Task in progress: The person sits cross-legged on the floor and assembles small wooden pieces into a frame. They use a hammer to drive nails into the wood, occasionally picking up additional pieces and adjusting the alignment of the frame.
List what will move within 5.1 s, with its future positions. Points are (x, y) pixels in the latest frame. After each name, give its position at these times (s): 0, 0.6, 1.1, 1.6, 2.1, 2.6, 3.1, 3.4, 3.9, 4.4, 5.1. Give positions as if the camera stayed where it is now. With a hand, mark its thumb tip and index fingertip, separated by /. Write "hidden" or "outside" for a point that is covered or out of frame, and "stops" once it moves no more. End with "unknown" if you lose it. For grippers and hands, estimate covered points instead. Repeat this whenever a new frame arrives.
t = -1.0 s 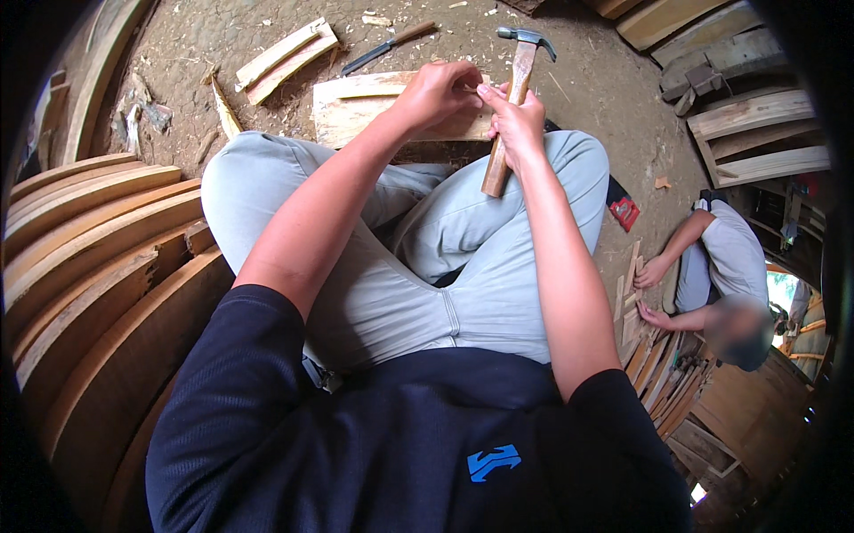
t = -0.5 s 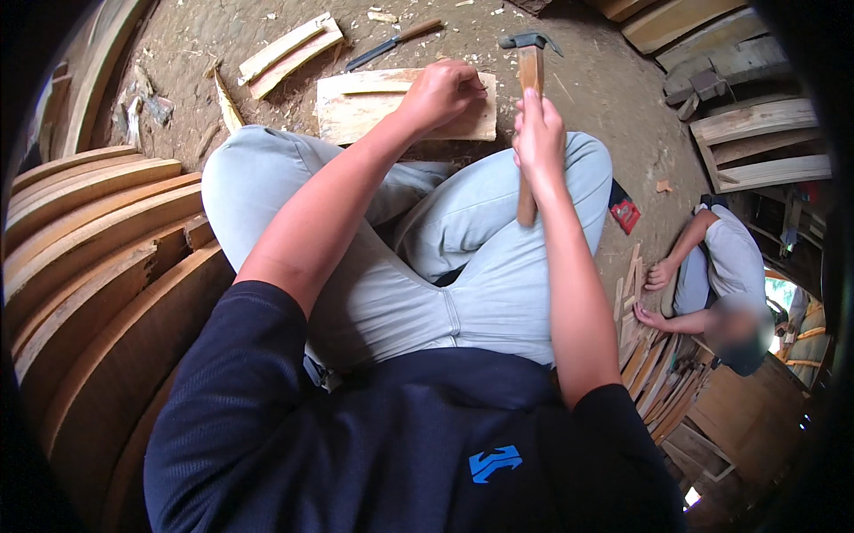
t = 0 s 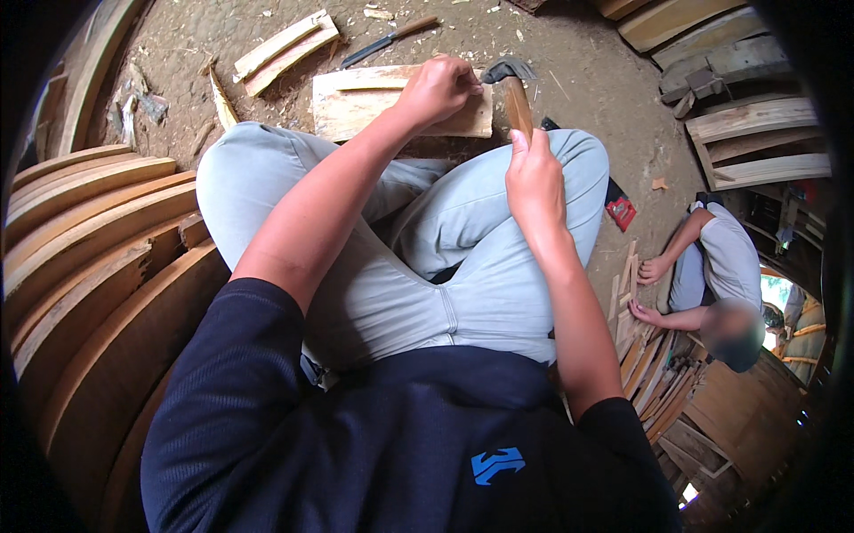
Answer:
claw hammer with wooden handle: (522, 123) (527, 120) (526, 118) (517, 124) (523, 118) (529, 119) (528, 118) (518, 124) (532, 126) (539, 115) (529, 117)

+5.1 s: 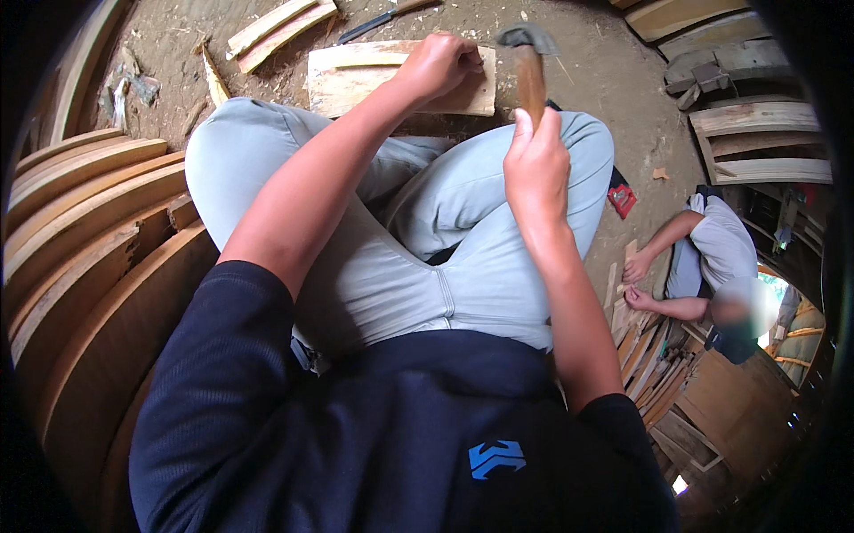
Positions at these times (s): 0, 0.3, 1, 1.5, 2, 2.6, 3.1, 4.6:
claw hammer with wooden handle: (532, 97) (533, 97) (545, 118) (527, 98) (516, 94) (537, 77) (537, 79) (538, 42)
left hand: (474, 65)/(476, 61) (476, 66)/(475, 60) (458, 68)/(465, 50) (435, 62)/(452, 55) (439, 60)/(454, 56) (447, 61)/(447, 56) stops
right hand: (516, 115)/(532, 126) (518, 112)/(535, 123) (534, 128)/(546, 138) (520, 111)/(534, 119) (512, 105)/(530, 115) (522, 87)/(542, 97) (526, 92)/(542, 104) (529, 51)/(546, 63)

